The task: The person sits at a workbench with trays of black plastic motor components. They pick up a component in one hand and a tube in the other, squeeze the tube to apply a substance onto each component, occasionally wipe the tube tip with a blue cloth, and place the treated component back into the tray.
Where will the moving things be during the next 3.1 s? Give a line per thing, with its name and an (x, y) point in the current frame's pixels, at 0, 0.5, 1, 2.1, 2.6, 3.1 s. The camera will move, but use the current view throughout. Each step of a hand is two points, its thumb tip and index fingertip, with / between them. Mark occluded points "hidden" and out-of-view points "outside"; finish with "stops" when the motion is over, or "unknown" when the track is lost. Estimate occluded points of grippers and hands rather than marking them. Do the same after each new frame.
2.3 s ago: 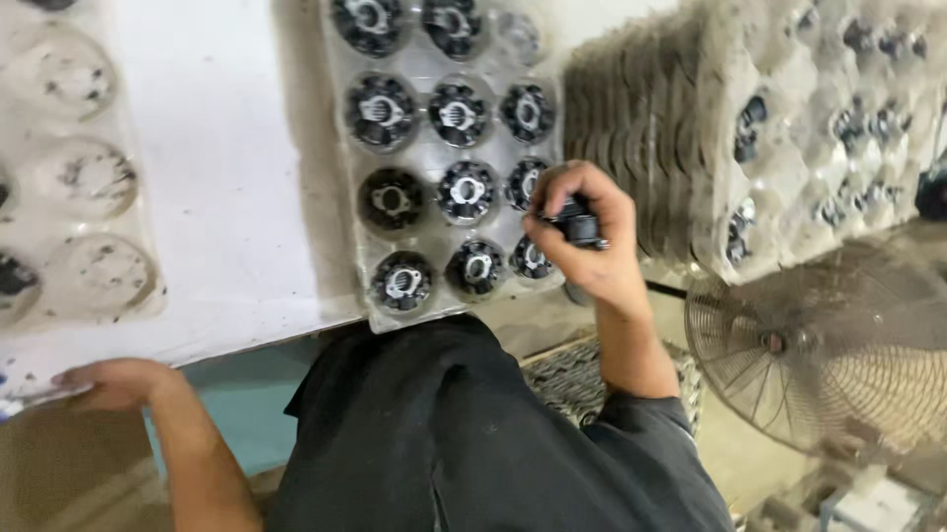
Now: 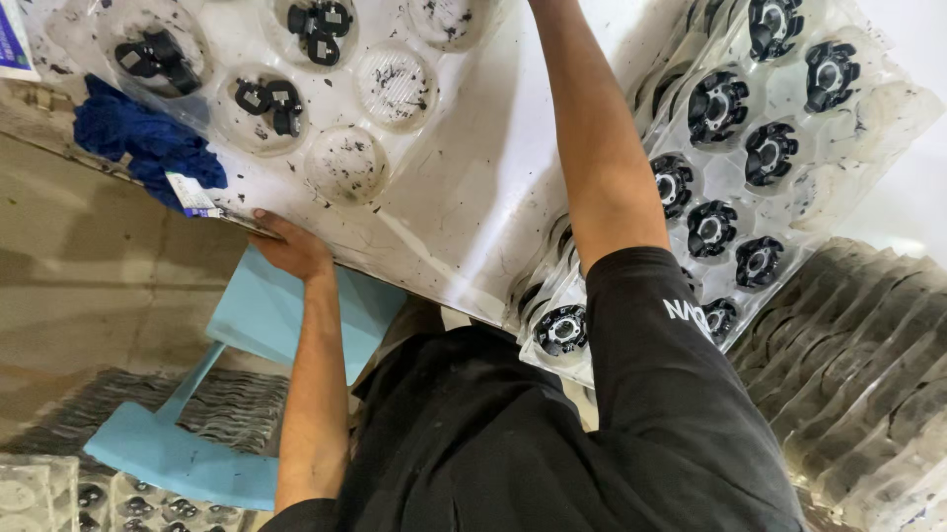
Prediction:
thin flat phone: (249, 225) (242, 215) (213, 206) (228, 209) (239, 206) (247, 211)
left hand: (255, 210)/(247, 211) (246, 198)/(234, 200) (213, 180)/(216, 192) (227, 179)/(211, 188) (237, 185)/(227, 188) (239, 186)/(226, 188)

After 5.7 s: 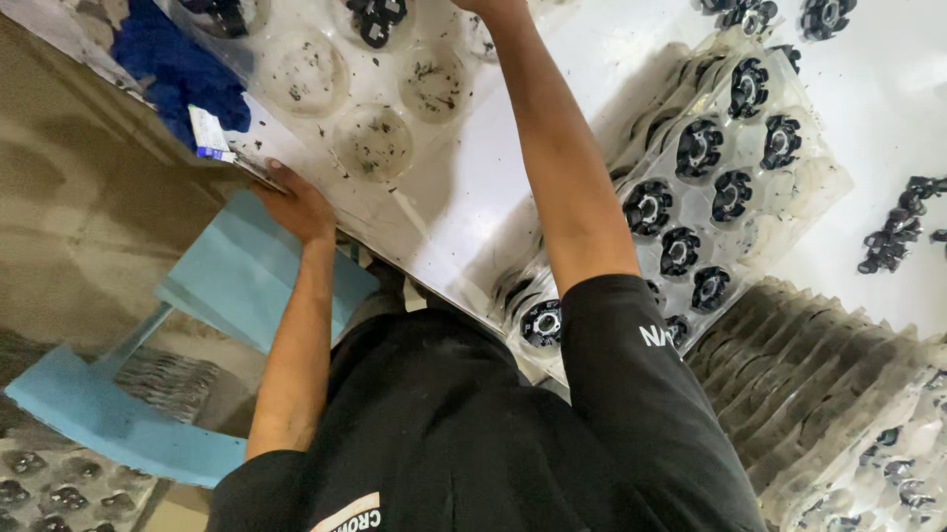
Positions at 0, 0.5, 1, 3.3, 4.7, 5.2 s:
thin flat phone: (259, 173) (260, 179) (234, 171) (356, 305) hidden hidden
left hand: (266, 151)/(241, 151) (267, 156)/(238, 159) (248, 145)/(213, 152) (365, 280)/(357, 274) (335, 81)/(321, 76) unknown

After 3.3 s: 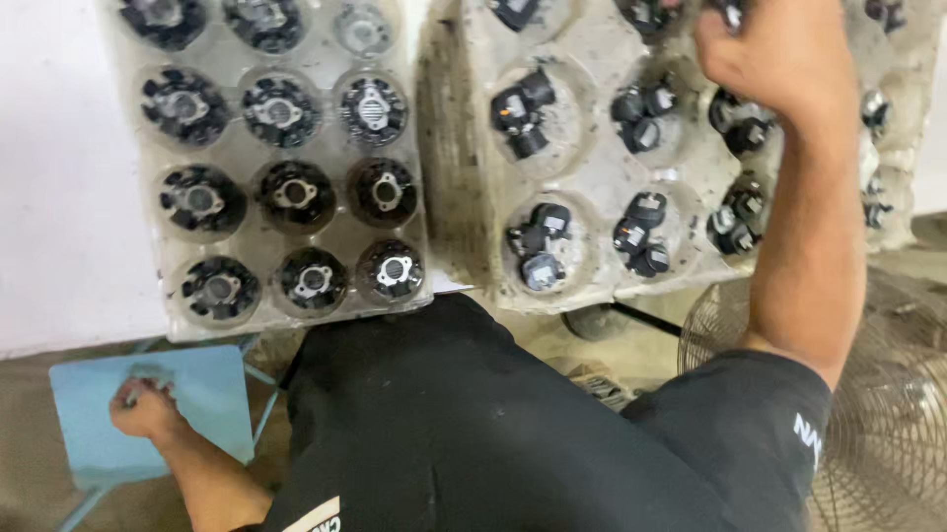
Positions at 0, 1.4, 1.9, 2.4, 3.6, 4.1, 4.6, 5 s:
white adhesive tube: outside outside outside hidden outside (46, 220) (166, 241) (303, 274)
blue cloth: outside outside outside hidden outside outside (88, 248) (91, 250)
left hand: (127, 363)/(117, 364) outside unknown
right hand: (726, 27)/(721, 11) (122, 254)/(81, 253) outside outside outside (51, 228)/(45, 204) (172, 259)/(168, 247) (308, 296)/(330, 271)

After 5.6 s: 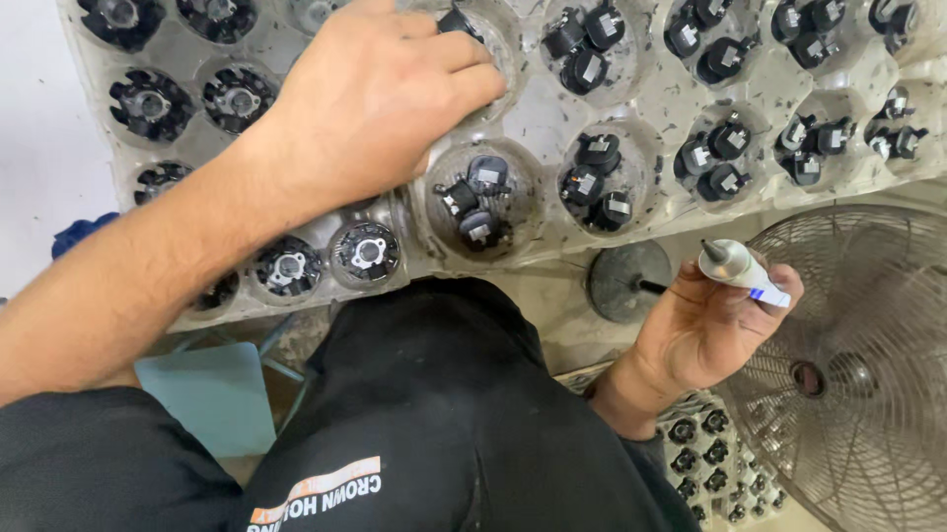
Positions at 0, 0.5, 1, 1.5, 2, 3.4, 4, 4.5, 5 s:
white adhesive tube: (738, 269) (767, 222) (834, 239) (780, 245) (704, 288) (652, 290) (656, 291) (654, 288) (650, 280)
black round motor component: (582, 185) (582, 185) (598, 189) (621, 194) (572, 220) (546, 222) (543, 220) (560, 241) (555, 236)
left hand: (435, 113)/(468, 97) (537, 191)/(514, 149) (629, 163)/(601, 155) (604, 211)/(615, 161) (574, 234)/(570, 176) (535, 246)/(549, 187) (550, 248)/(546, 184) (559, 274)/(565, 204) (547, 268)/(560, 203)
right hand: (736, 297)/(770, 279) (768, 248)/(787, 228) (828, 265)/(864, 246) (764, 273)/(795, 254) (701, 295)/(753, 287) (655, 291)/(697, 306) (667, 289)/(710, 304) stops

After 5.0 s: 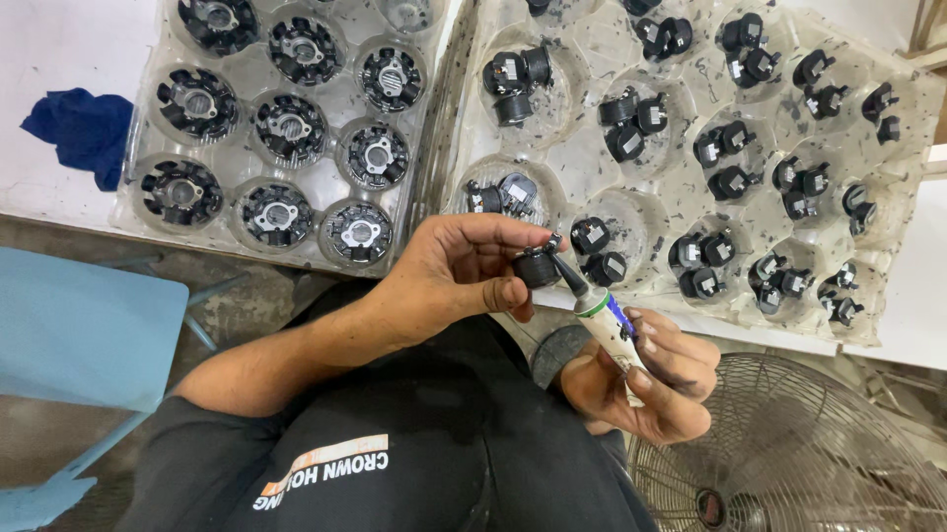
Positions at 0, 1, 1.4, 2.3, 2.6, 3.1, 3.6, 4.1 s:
white adhesive tube: (608, 327) (740, 406) (719, 400) (640, 375) (620, 348) (600, 350) stops
black round motor component: (537, 265) (600, 237) (617, 229) stops
black round motor component: (589, 235) (589, 235) (583, 245) (566, 272) (543, 265) (540, 262) stops
left hand: (520, 290)/(551, 241) (622, 219)/(626, 222) (571, 248)/(567, 218) (567, 312)/(590, 236) (528, 281)/(562, 242) (511, 278)/(557, 233) (515, 281)/(556, 230) (524, 285)/(553, 226)
right hand: (614, 347)/(649, 372) (745, 426)/(767, 453) (729, 422)/(746, 442) (645, 379)/(683, 395) (627, 368)/(660, 386) (606, 364)/(635, 390) stops

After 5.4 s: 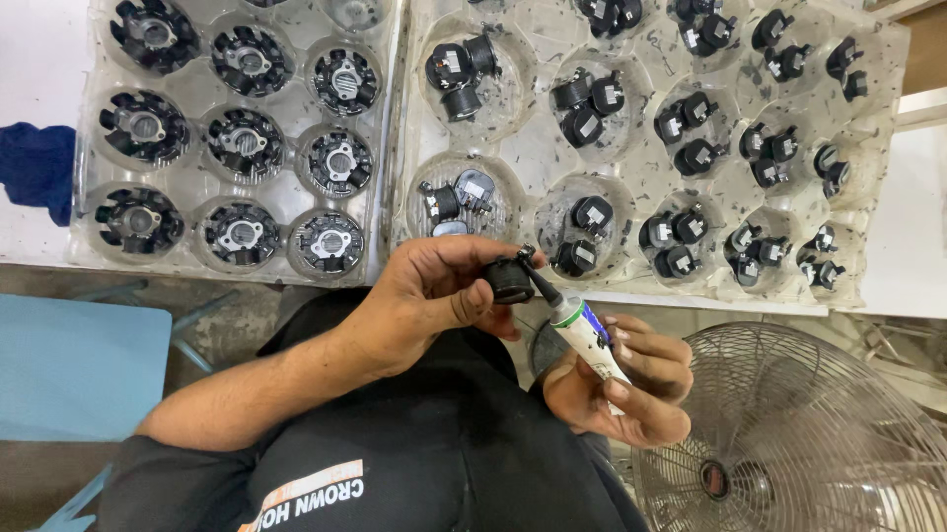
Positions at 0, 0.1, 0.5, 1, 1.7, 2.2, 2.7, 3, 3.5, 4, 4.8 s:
white adhesive tube: (586, 337) (586, 336) (726, 380) (733, 385) (744, 393) (687, 365) (577, 338) (562, 349) stops
black round motor component: (511, 278) (507, 278) (566, 213) hidden hidden (551, 216) stops
black round motor component: (576, 257) (576, 257) (576, 257) (576, 257) (569, 281) (562, 307) (483, 268) (474, 266) (486, 260) (482, 253) (490, 284)
left hand: (490, 290)/(524, 260) (489, 290)/(525, 261) (551, 248)/(570, 194) (523, 221)/(530, 204) (568, 252)/(578, 248) (538, 341)/(552, 289) (470, 282)/(492, 243) (470, 285)/(488, 233) (467, 285)/(496, 229) (467, 281)/(495, 220) (472, 316)/(503, 257)
right hand: (584, 355)/(619, 377) (583, 354)/(618, 374) (733, 396)/(757, 429) (741, 406)/(752, 428) (748, 414)/(761, 430) (688, 389)/(723, 397) (587, 358)/(623, 378) (562, 358)/(604, 382) (564, 356)/(599, 383) (567, 352)/(602, 379) (563, 359)/(606, 387)

